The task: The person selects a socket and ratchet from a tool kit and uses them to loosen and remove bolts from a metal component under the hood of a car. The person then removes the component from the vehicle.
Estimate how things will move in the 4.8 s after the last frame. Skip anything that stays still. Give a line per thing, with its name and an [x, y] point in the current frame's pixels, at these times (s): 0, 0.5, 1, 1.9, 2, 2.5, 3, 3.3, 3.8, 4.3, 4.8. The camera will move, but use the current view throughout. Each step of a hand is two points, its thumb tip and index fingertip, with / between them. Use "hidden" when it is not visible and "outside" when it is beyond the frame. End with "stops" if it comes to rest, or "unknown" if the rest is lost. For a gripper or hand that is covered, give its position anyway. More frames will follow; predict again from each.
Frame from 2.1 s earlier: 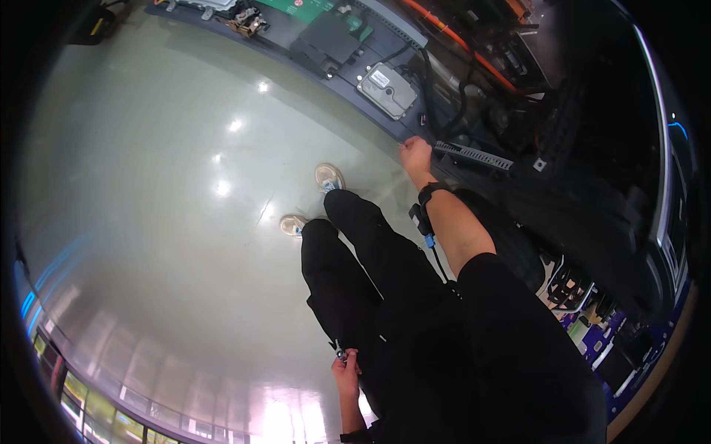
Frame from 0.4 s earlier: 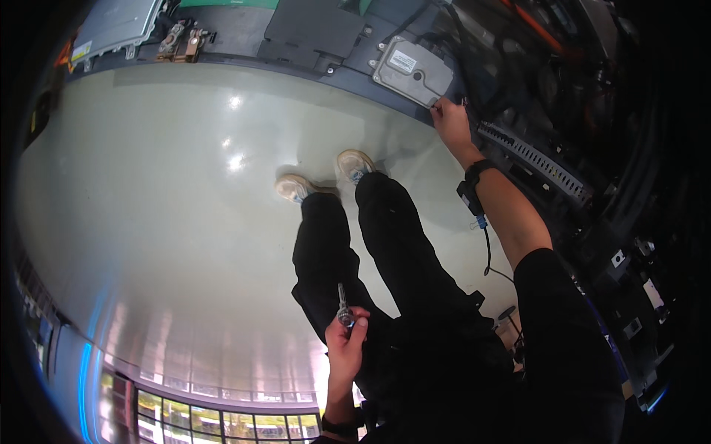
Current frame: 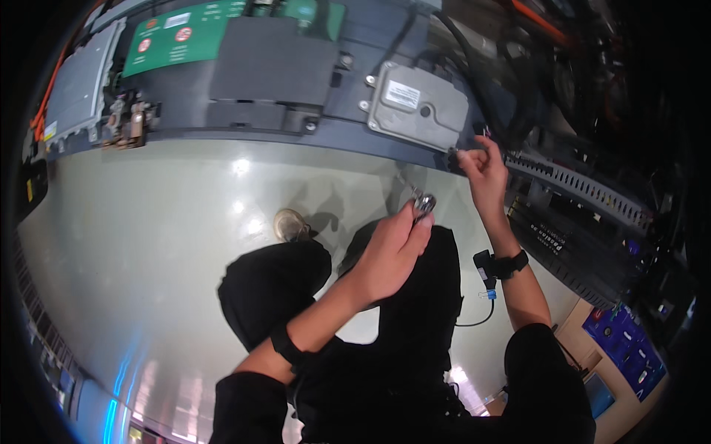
ratchet wrench with black handle and socket: [422, 206] [505, 208] [473, 147] [460, 142] [470, 138] [459, 143] [459, 144] [492, 164] [481, 152] [494, 148] [464, 143]
left hand: [429, 220]/[429, 226] [488, 222]/[487, 203] [455, 152]/[455, 143] [447, 150]/[450, 141] [438, 150]/[445, 132] [427, 138]/[426, 129] [434, 147]/[434, 138] [459, 159]/[458, 146] [462, 152]/[460, 144] [463, 151]/[462, 142] [453, 159]/[452, 146]
right hand: [465, 150]/[467, 146] [525, 174]/[503, 190] [478, 139]/[483, 166] [460, 137]/[476, 151] [461, 139]/[478, 141] [461, 138]/[487, 151] [462, 132]/[485, 158] [485, 136]/[479, 155] [486, 159]/[475, 155] [508, 152]/[504, 154] [466, 106]/[475, 106]

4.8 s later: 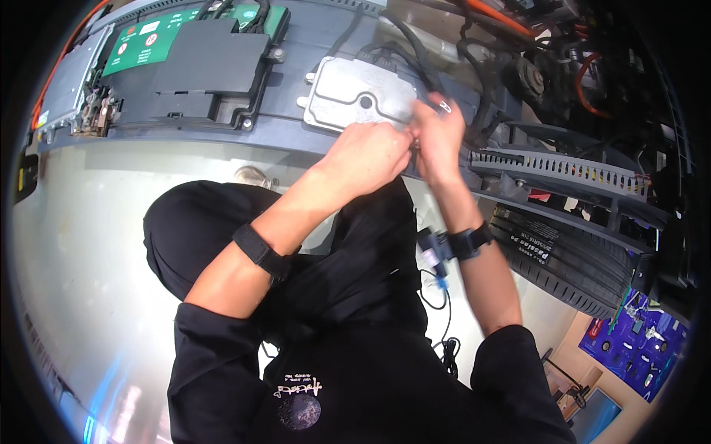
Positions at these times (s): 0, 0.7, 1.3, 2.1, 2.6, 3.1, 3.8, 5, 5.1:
ratchet wrench with black handle and socket: [414, 139] [384, 174] [415, 165] [401, 143] [409, 136] [431, 127] [423, 142] [423, 190] [426, 152]
left hand: [401, 156]/[400, 143] [330, 129]/[331, 122] [425, 179]/[424, 177] [354, 177]/[350, 160] [106, 254]/[110, 217] [76, 407]/[65, 381] unknown
right hand: [413, 98]/[426, 100] [416, 159]/[405, 155] [428, 151]/[433, 132] [412, 144]/[410, 120] [407, 146]/[412, 147] [419, 134]/[424, 143] [416, 151]/[421, 155] [413, 151]/[418, 167] [422, 163]/[432, 161]

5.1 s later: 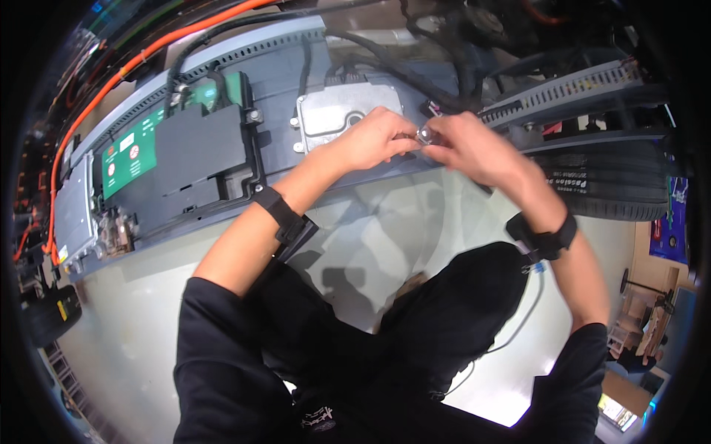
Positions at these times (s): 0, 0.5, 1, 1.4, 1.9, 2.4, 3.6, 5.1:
ratchet wrench with black handle and socket: [429, 138] [437, 177] [458, 153] [452, 119] [448, 125] [485, 135] [441, 137] [437, 130]
left hand: [414, 144]/[410, 145] [410, 139]/[413, 137] [418, 137]/[418, 132] [415, 130]/[411, 128] [420, 132]/[413, 127] [454, 144]/[460, 126] [402, 132]/[415, 122] [417, 131]/[422, 123]
right hand: [429, 150]/[438, 143] [418, 160]/[422, 156] [441, 154]/[445, 146] [457, 130]/[456, 119] [453, 139]/[454, 139] [483, 142]/[479, 140] [439, 144]/[445, 157] [447, 147]/[454, 165]

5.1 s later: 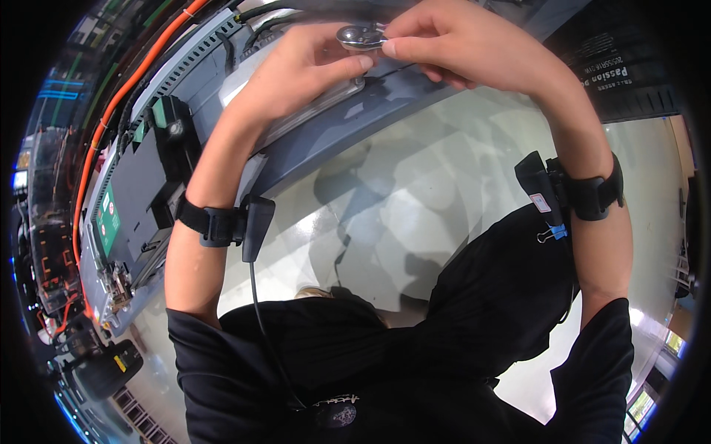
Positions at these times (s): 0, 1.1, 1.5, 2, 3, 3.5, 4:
ratchet wrench with black handle and socket: [383, 40] [381, 48] [373, 34] [370, 43] [370, 52] [394, 42] [390, 49]
left hand: [367, 59]/[373, 49] [366, 66]/[373, 53] [352, 57]/[344, 53] [371, 62]/[374, 48] [348, 73]/[349, 68] [365, 60]/[358, 47] [378, 72]/[373, 60]
right hand: [392, 43]/[425, 71] [392, 51]/[410, 72] [389, 39]/[410, 65] [394, 53]/[423, 76] [384, 58]/[399, 71] [395, 52]/[421, 74] [393, 56]/[418, 81]

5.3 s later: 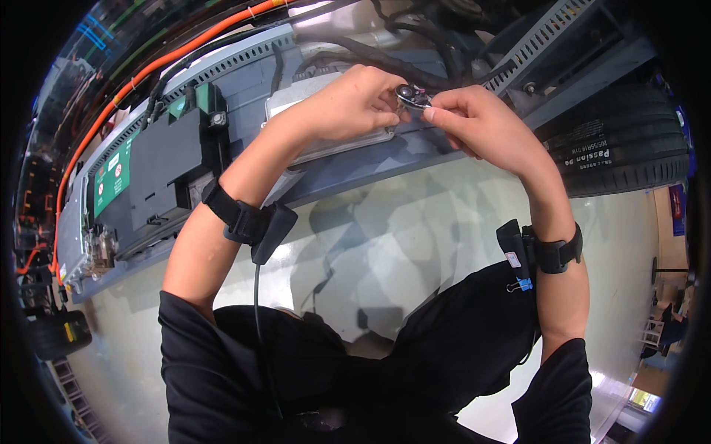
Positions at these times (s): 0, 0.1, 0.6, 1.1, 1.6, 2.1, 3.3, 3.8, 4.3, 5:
ratchet wrench with black handle and socket: [425, 104] [427, 103] [447, 74] [449, 66] [404, 67] [375, 79] [387, 74] [330, 107] [303, 125] [324, 161]
left hand: [403, 123]/[407, 103] [402, 119]/[401, 104] [387, 124]/[402, 102] [296, 78]/[299, 62] [165, 138]/[165, 128] [167, 132]/[168, 110] [246, 137]/[254, 132] [297, 130]/[301, 114] [284, 146]/[284, 134] [298, 151]/[294, 144]
right hand: [431, 114]/[451, 136] [433, 113]/[454, 134] [452, 78]/[459, 103] [453, 68]/[449, 86] [410, 71]/[411, 89] [383, 85]/[390, 107] [390, 79]/[402, 99] [336, 115]/[347, 124] [305, 134]/[325, 142] [307, 183]/[297, 185]

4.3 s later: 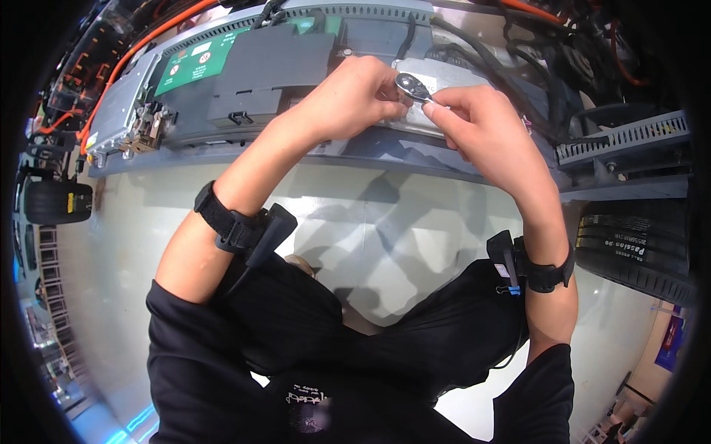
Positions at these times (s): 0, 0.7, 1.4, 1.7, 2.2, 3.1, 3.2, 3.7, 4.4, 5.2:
ratchet wrench with black handle and socket: [427, 99] [434, 139] [459, 92] [451, 127] [449, 105] [437, 107] [437, 105] [445, 103] stops
left hand: [396, 108]/[399, 98] [409, 118]/[406, 110] [410, 114]/[406, 108] [416, 115]/[407, 105] [397, 99]/[394, 93] [391, 107]/[404, 101] [389, 107]/[402, 101] [396, 105]/[412, 100] [403, 109]/[404, 100] [403, 107]/[402, 91]
right hand: [434, 109]/[442, 123] [419, 151]/[402, 148] [473, 106]/[473, 87] [480, 191]/[467, 149] [491, 155]/[479, 122] [490, 145]/[474, 119] [488, 144]/[472, 115] [492, 143]/[477, 116] [508, 150]/[489, 116] [520, 155]/[491, 117]

